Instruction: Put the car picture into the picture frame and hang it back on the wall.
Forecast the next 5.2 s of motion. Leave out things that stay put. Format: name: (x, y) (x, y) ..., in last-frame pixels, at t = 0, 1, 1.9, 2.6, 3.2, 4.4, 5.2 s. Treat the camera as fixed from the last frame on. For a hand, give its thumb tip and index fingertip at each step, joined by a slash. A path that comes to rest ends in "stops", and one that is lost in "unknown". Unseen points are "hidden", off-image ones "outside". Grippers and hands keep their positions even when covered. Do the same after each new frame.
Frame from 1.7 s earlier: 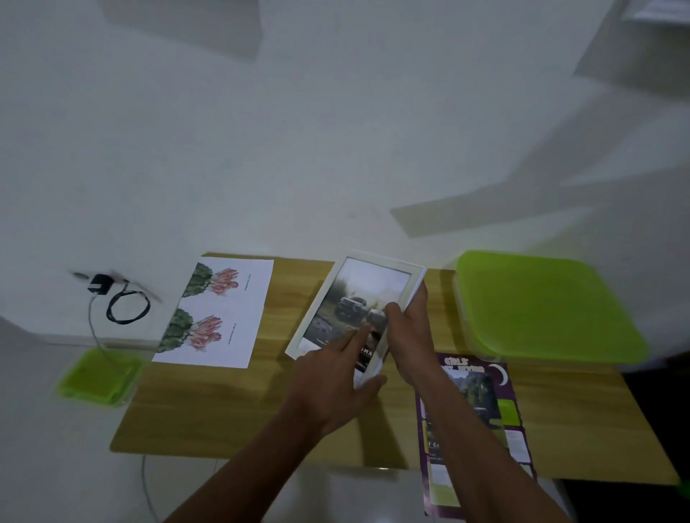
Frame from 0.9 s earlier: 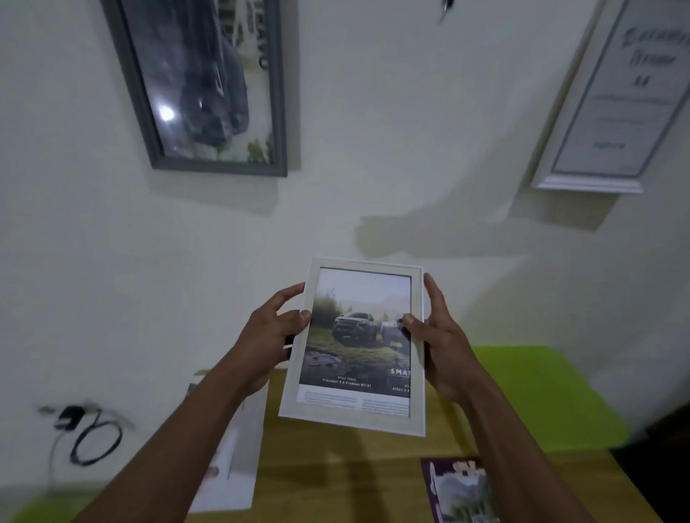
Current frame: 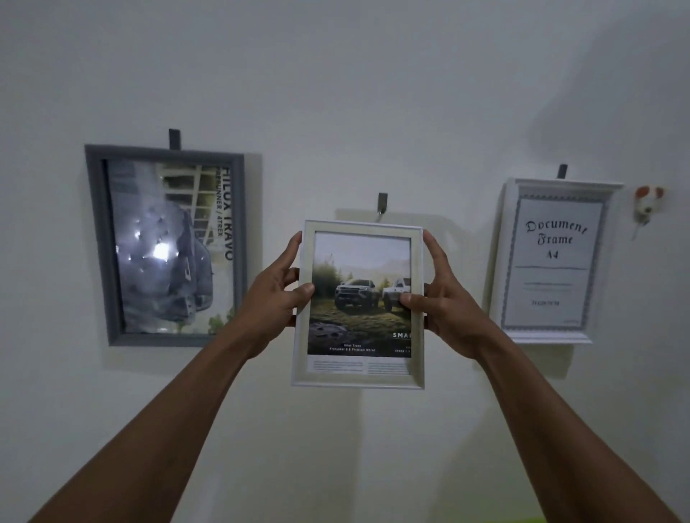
small cream frame with car picture: (360, 302) (381, 265) (379, 266) (380, 268) (381, 269) (381, 263) (381, 262)
left hand: (312, 282)/(302, 227) (339, 253)/(333, 203) (335, 255)/(327, 205) (335, 257)/(328, 207) (341, 254)/(330, 205) (339, 248)/(332, 201) (339, 252)/(329, 207)
right hand: (399, 297)/(419, 231) (412, 261)/(437, 208) (412, 260)/(439, 213) (412, 263)/(439, 217) (415, 266)/(439, 221) (415, 258)/(441, 216) (416, 257)/(439, 222)

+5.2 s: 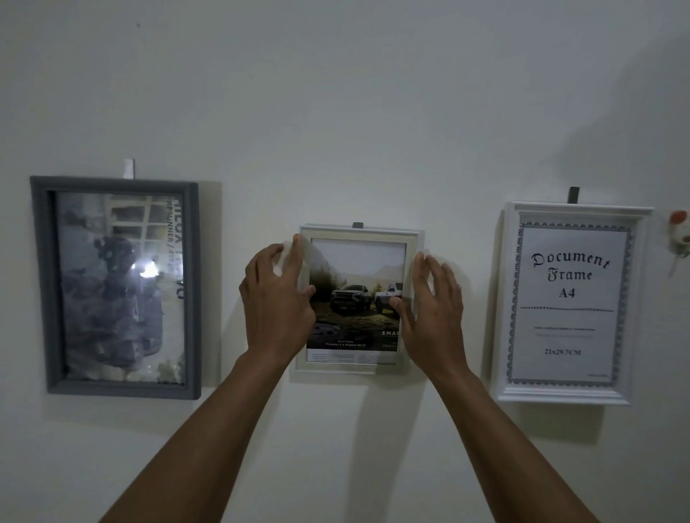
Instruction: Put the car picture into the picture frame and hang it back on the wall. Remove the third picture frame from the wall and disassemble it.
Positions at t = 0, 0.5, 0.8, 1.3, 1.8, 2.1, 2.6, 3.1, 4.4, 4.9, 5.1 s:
white A4 picture frame: (567, 303) (567, 303) (567, 303) (567, 303) (567, 303) (567, 303) (567, 303) (569, 298) outside outside outside
"Document Frame A4" insert sheet: (566, 304) (566, 304) (566, 304) (566, 304) (566, 304) (566, 304) (566, 304) (568, 300) outside outside hidden
left hand: (307, 287)/(293, 237) (306, 287)/(291, 240) (308, 288)/(292, 242) (318, 290)/(289, 239) (335, 287)/(315, 247) (446, 323)/(435, 301) (533, 329)/(505, 311) (516, 337)/(507, 292) outside outside outside
right hand: (397, 294)/(423, 254) (402, 296)/(425, 259) (404, 296)/(427, 259) (404, 294)/(426, 259) (418, 297)/(441, 259) (505, 324)/(525, 293) (649, 339)/(663, 325) (636, 337)/(631, 322) outside outside outside

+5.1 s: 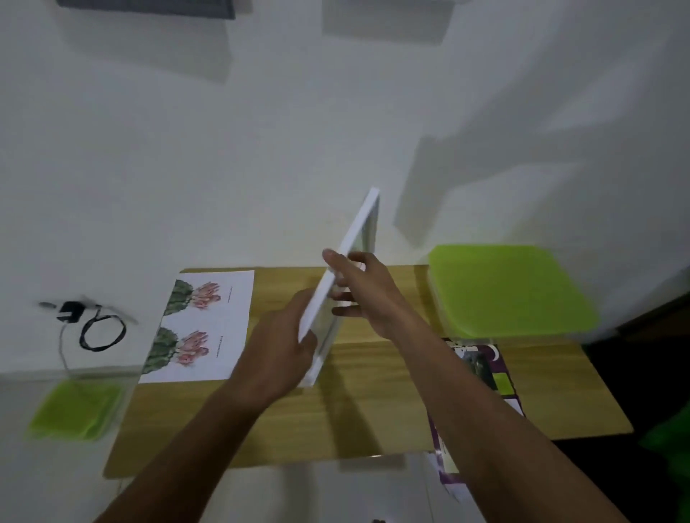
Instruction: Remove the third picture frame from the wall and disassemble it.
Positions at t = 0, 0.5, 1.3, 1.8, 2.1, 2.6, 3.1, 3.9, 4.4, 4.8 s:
white A4 picture frame: (339, 286) (335, 327) (330, 345) stops
brown backing board: hidden (335, 327) (330, 345) (332, 346) (332, 346) (332, 345) (331, 342) stops
left hand: (312, 328)/(325, 282) (295, 316)/(276, 293) (294, 340)/(284, 325) (299, 346)/(290, 339) (316, 416)/(278, 361) (316, 411)/(278, 357) (312, 356)/(285, 336) (314, 353)/(286, 326) (316, 346)/(287, 319) (299, 337)/(284, 313)
right hand: (327, 253)/(339, 259) (377, 309)/(379, 300) (377, 341)/(370, 333) (371, 339)/(370, 323) (337, 312)/(346, 298) (329, 297)/(328, 304) (331, 293)/(330, 302) (356, 306)/(370, 301) (365, 315)/(368, 296) (363, 316)/(368, 306)

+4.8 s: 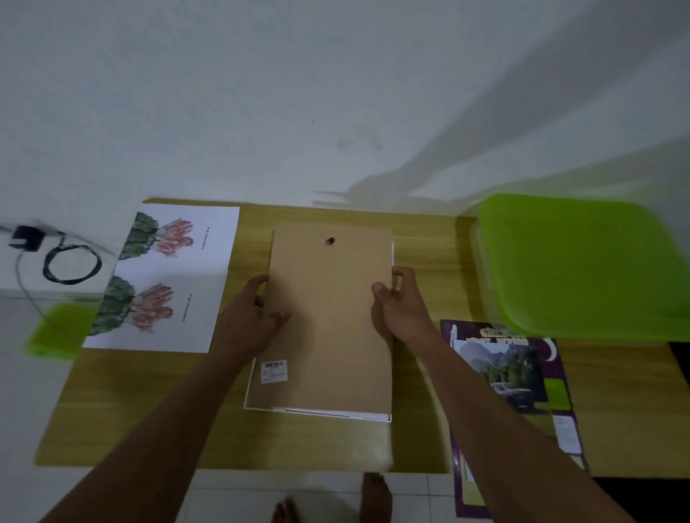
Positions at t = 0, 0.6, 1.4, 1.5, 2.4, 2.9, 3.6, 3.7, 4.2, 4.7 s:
brown backing board: (327, 315) (331, 294) (543, 290) (547, 285) (549, 276) (558, 270) stops
"Document Frame A4" insert sheet: hidden (332, 322) (332, 322) (332, 322) (332, 322) (332, 322) (326, 319) (327, 320) (330, 321) (336, 307)
left hand: (288, 309)/(269, 274) (283, 287)/(261, 242) (518, 285)/(492, 240) (525, 281)/(501, 240) (502, 271)/(484, 243) (327, 334)/(310, 306) (299, 366)/(271, 328) (300, 364)/(272, 327) (296, 348)/(271, 316) (285, 319)/(271, 312)
right hand: (378, 287)/(386, 272) (383, 288)/(395, 264) (615, 298)/(624, 269) (617, 291)/(628, 263) (614, 272)/(608, 250) (402, 331)/(407, 322) (359, 348)/(383, 324) (361, 344)/(376, 321) (379, 334)/(384, 308) (384, 332)/(386, 309)

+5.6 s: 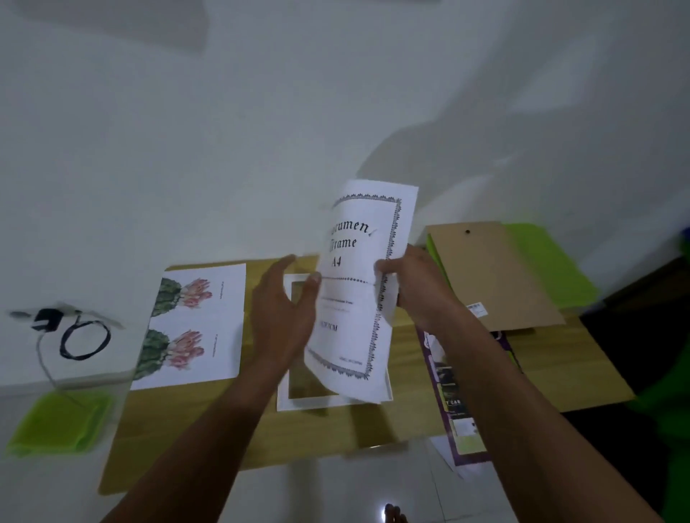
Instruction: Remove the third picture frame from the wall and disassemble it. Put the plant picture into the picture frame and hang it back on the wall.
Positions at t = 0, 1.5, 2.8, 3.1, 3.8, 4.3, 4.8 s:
"Document Frame A4" insert sheet: (356, 286) (473, 401) (474, 396) stops
plant picture with pink cactus flowers: (195, 324) (195, 324) (195, 324) (197, 322) (182, 304) (187, 270) (285, 255)
left hand: (315, 270)/(297, 254) (446, 398)/(428, 363) (176, 343)/(168, 334) (165, 356)/(150, 345) (132, 328)/(132, 317) (121, 284)/(126, 265) (263, 310)/(259, 282)
right hand: (379, 271)/(365, 252) (515, 386)/(508, 363) (234, 327)/(241, 322) (220, 333)/(241, 318) (206, 307)/(230, 291) (235, 284)/(228, 280) (294, 260)/(280, 250)

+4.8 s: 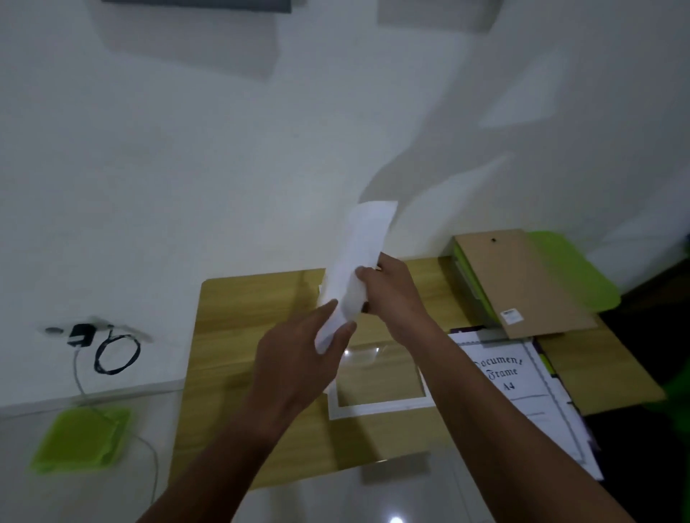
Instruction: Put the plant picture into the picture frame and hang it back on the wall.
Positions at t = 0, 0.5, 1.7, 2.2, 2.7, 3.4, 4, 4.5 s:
brown backing board: (519, 280) (519, 280) (519, 280) (519, 280) (519, 280) (506, 288) (459, 300) (372, 330)
plant picture with pink cactus flowers: (353, 270) (383, 337) (370, 342) stops
left hand: (345, 323)/(333, 296) (351, 337)/(335, 312) (340, 346)/(331, 323) (341, 347)/(331, 331) (439, 285)/(431, 283) (494, 282)/(475, 272) (438, 307)/(427, 280) (347, 343)/(333, 317)
right hand: (362, 274)/(348, 264) (422, 310)/(420, 301) (385, 339)/(391, 319) (386, 337)/(391, 315) (477, 295)/(481, 282) (564, 282)/(563, 279) (518, 311)/(516, 285) (416, 349)/(423, 317)

